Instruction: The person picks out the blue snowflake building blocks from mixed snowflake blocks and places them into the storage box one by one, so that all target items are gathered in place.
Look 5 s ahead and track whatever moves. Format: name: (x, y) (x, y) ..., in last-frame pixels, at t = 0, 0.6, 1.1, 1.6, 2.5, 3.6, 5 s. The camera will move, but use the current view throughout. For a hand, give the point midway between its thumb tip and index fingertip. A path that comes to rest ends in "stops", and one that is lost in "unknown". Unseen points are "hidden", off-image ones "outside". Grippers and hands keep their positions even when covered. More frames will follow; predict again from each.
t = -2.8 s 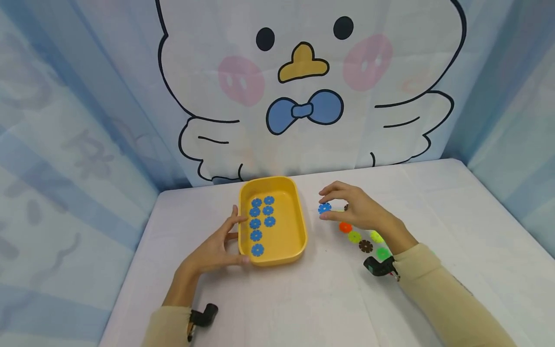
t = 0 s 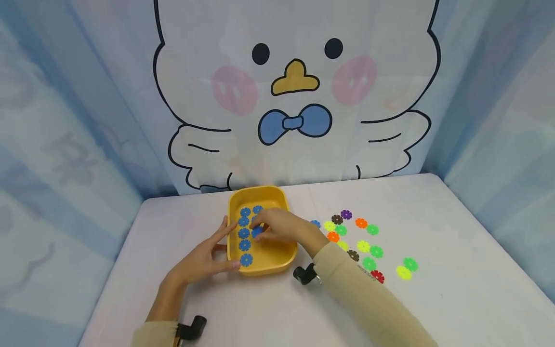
right hand: (253, 235) (254, 242) (256, 243) (255, 241) (268, 232) (308, 213) (315, 224)

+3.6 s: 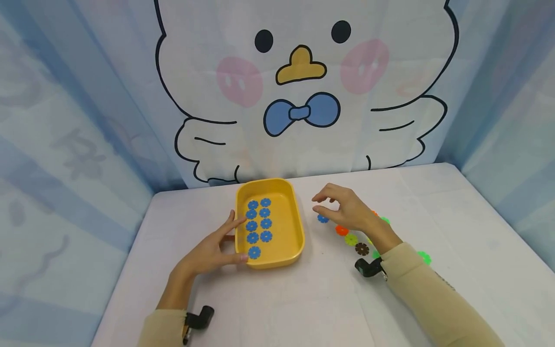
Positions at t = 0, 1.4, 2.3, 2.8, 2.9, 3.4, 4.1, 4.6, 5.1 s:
blue snowflake block: (323, 218) (322, 218) (324, 216) (328, 219) (329, 220) (327, 222) (311, 215) (295, 215) (281, 220)
right hand: (315, 207) (323, 218) (321, 217) (326, 222) (326, 223) (324, 227) (308, 220) (292, 219) (278, 226)

